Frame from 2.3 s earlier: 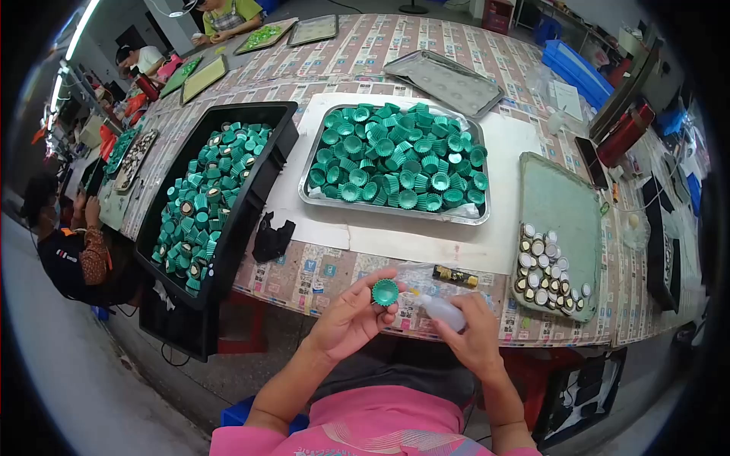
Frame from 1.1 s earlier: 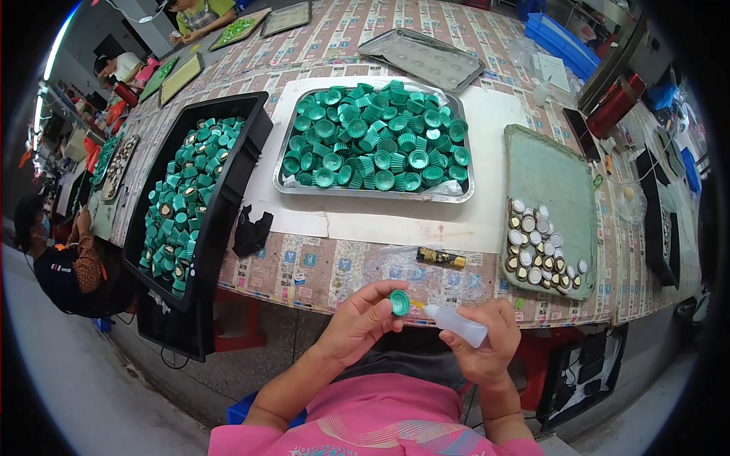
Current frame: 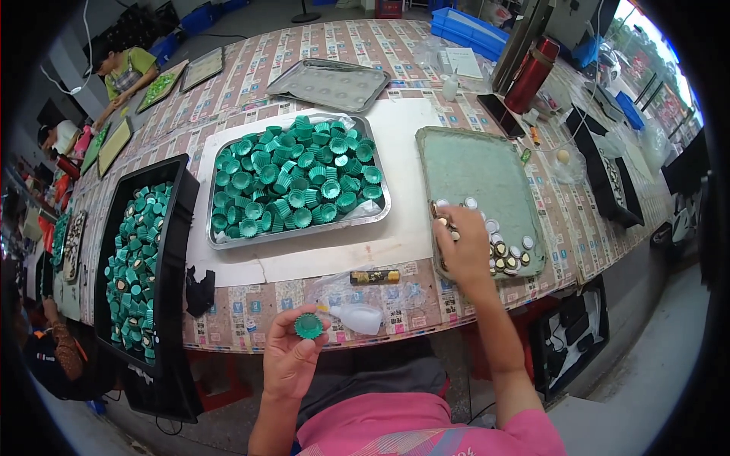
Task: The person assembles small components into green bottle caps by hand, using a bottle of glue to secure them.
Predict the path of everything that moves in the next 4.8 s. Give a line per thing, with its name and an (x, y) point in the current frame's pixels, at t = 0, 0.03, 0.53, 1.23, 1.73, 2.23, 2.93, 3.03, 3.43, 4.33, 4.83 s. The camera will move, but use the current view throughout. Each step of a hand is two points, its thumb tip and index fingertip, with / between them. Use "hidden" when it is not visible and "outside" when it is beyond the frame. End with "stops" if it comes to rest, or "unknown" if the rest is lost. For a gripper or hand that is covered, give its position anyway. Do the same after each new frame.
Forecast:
translucent glue bottle: (359, 318) (359, 318) (359, 318) (359, 318) (359, 318) (359, 318) (359, 318) (359, 318) (359, 318) (352, 339) (386, 351)
green fluted cap: (308, 326) (311, 330) (310, 348) (286, 364) (290, 362) (278, 362) (123, 332) hidden hidden hidden hidden
round gold and brown insert: (444, 210) (444, 210) (397, 267) (283, 371) (295, 365) (276, 363) (123, 332) hidden hidden hidden hidden
green fluted cap: hidden hidden hidden hidden hidden hidden hidden hidden hidden (197, 265) (233, 356)
green fluted cap: hidden hidden hidden hidden hidden hidden hidden hidden hidden (196, 285) (228, 375)
left hand: (311, 345)/(296, 312) (313, 349)/(299, 316) (306, 362)/(303, 328) (273, 368)/(290, 346) (289, 370)/(294, 345) (274, 365)/(282, 346) (127, 334)/(118, 319) (113, 327)/(100, 312) (208, 249)/(196, 218) (189, 261)/(203, 240) (215, 353)/(237, 331)
right hand: (434, 232)/(438, 219) (439, 224)/(443, 211) (402, 276)/(404, 258) (294, 380)/(285, 370) (301, 376)/(294, 365) (300, 380)/(292, 373) (329, 394)/(322, 390) (336, 394)/(330, 391) (325, 420)/(318, 417) (321, 376)/(319, 356) (305, 385)/(312, 368)

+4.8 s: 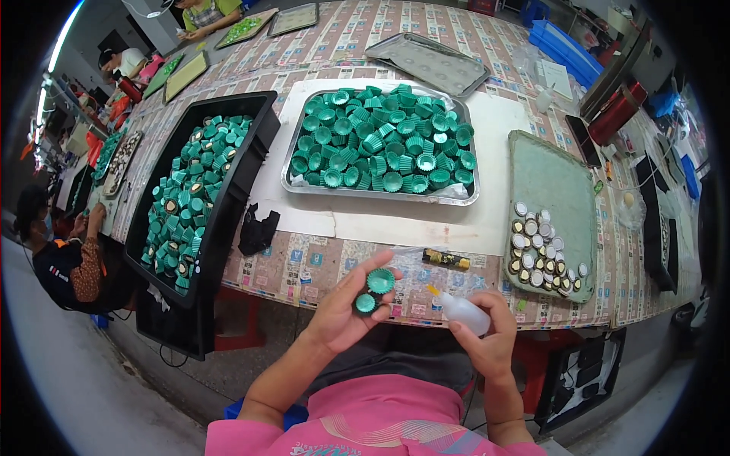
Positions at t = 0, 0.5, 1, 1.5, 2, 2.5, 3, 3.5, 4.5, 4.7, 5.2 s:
translucent glue bottle: (464, 313) (478, 329) (465, 330) (463, 327) (469, 332) (435, 299) (432, 289) stops
green fluted cap: (380, 280) (412, 304) (410, 309) (409, 307) (406, 305) (437, 297) (463, 309) (468, 316) (437, 322) stops
green fluted cap: (365, 303) (394, 323) (385, 323) (385, 321) (384, 319) (420, 315) (456, 336) (455, 342) (409, 330) stops
round gold and brown insert: hidden hidden hidden hidden hidden hidden (561, 246) (567, 236) (444, 325) stops
left hand: (363, 273)/(386, 252) (400, 298)/(415, 285) (412, 321)/(413, 294) (413, 319)/(410, 293) (408, 319)/(405, 293) (437, 317)/(426, 281) (451, 323)/(458, 290) (458, 327)/(466, 297) (429, 330)/(440, 307) (431, 331)/(442, 308) (438, 337)/(444, 310)
right hand: (451, 324)/(467, 305) (464, 337)/(488, 317) (444, 339)/(469, 318) (441, 331)/(463, 315) (447, 340)/(471, 322) (468, 303)/(484, 287) (561, 248)/(566, 241) (570, 251)/(568, 241) (451, 336)/(453, 317) stops

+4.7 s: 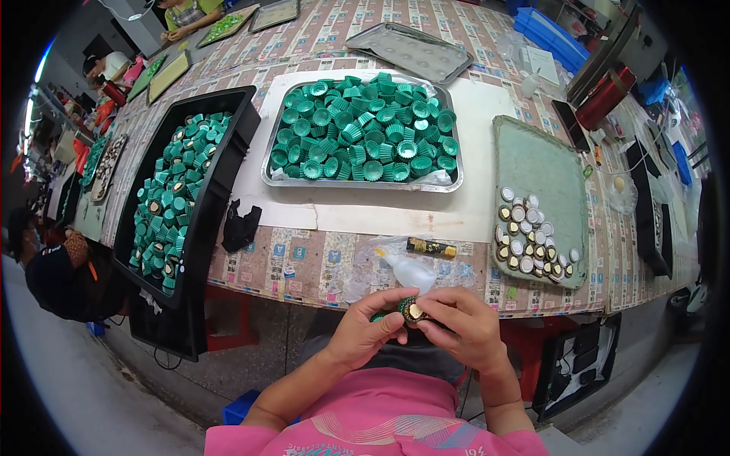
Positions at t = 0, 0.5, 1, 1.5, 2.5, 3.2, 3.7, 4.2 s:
green fluted cap: (408, 308) (408, 309) (401, 304) (393, 307) (392, 308) (390, 305) (399, 303) (400, 300)
round gold and brown insert: (415, 311) (417, 313) (408, 309) (395, 312) hidden hidden (403, 309) (402, 304)
right hand: (425, 323)/(423, 304) (427, 323)/(423, 306) (416, 320)/(415, 302) (409, 321)/(410, 301) (402, 322)/(405, 307) (401, 320)/(404, 308) (408, 320)/(413, 304) (409, 315)/(413, 297)

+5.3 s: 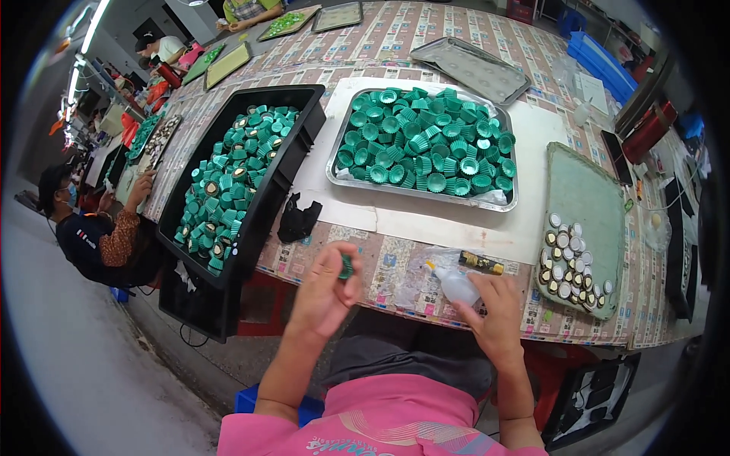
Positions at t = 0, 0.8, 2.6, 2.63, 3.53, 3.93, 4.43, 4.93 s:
translucent glue bottle: (457, 285) (517, 321) (498, 297) (501, 296) (481, 291) stops
green fluted cap: (344, 267) (464, 294) (502, 286) (510, 287) (504, 300) (486, 302) (481, 305) (489, 307)
round gold and brown insert: hidden hidden hidden hidden (577, 252) (497, 305) (486, 307) (494, 307)
left hand: (332, 260)/(351, 245) (453, 289)/(466, 274) (506, 304)/(498, 273) (513, 305)/(504, 273) (499, 313)/(503, 283) (480, 314)/(488, 285) (474, 318)/(484, 289) (480, 320)/(489, 293)
right hand: (467, 301)/(476, 278) (510, 325)/(527, 309) (521, 298)/(532, 282) (526, 295)/(537, 279) (579, 257)/(579, 247) (490, 324)/(499, 298) (478, 322)/(490, 298) (484, 323)/(499, 300)

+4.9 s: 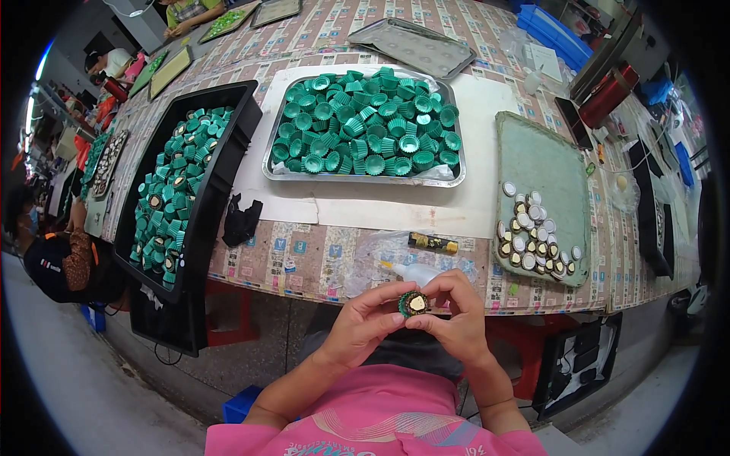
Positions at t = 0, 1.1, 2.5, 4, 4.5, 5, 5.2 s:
translucent glue bottle: (420, 274) (420, 274) (420, 274) (420, 274) (424, 284) (429, 286) (438, 286)
round gold and brown insert: (417, 302) (411, 312) (401, 310) hidden hidden hidden hidden
left hand: (401, 320)/(411, 286) (397, 331)/(406, 296) (401, 315)/(411, 292) (124, 219)/(118, 196) (328, 176)/(330, 138) (407, 149)/(398, 131) (404, 124)/(389, 111)
right hand: (407, 323)/(423, 293) (399, 333)/(421, 303) (407, 327)/(418, 300) (407, 340)/(414, 330) (443, 310)/(453, 291) (456, 303)/(466, 274) (465, 302)/(476, 272)

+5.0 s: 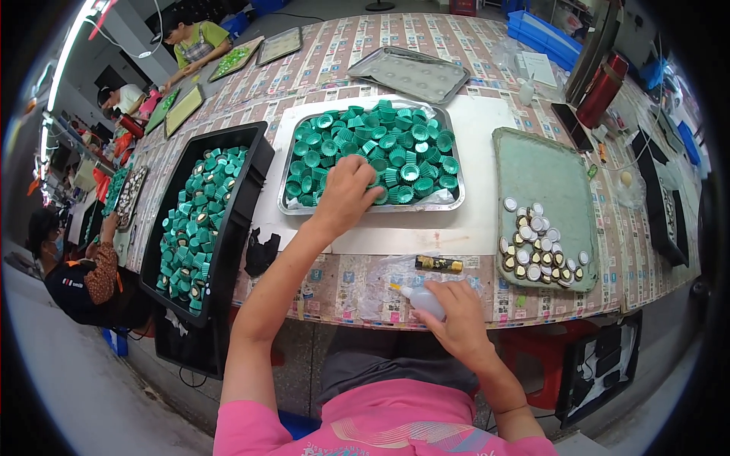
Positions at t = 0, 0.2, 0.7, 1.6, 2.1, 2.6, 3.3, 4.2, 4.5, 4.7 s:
translucent glue bottle: (424, 301) (433, 299) (482, 289) (454, 305) (462, 306) (462, 307) (461, 307) (453, 286) stops
green fluted cap: hidden (359, 163) (379, 198) (397, 287) (411, 290) (415, 292) (412, 290) (414, 273) (410, 278) (406, 283)
green fluted cap: hidden hidden (378, 219) (383, 304) (397, 306) (398, 312) (396, 311) (407, 304) (403, 309) (397, 314)
left hand: (378, 190)/(368, 177) (372, 171)/(358, 163) (369, 190)/(389, 189) (382, 278)/(406, 271) (397, 281)/(417, 274) (399, 287)/(421, 278) (400, 288)/(419, 278) (409, 290)/(405, 260) (403, 293)/(401, 259) (395, 299)/(397, 267)
right hand: (424, 312)/(430, 288) (429, 310)/(437, 285) (473, 294)/(483, 273) (433, 311)/(454, 289) (445, 312)/(464, 290) (445, 314)/(465, 291) (444, 314)/(464, 294) (453, 292)/(460, 275) (525, 219)/(524, 204) (523, 202)/(521, 191)

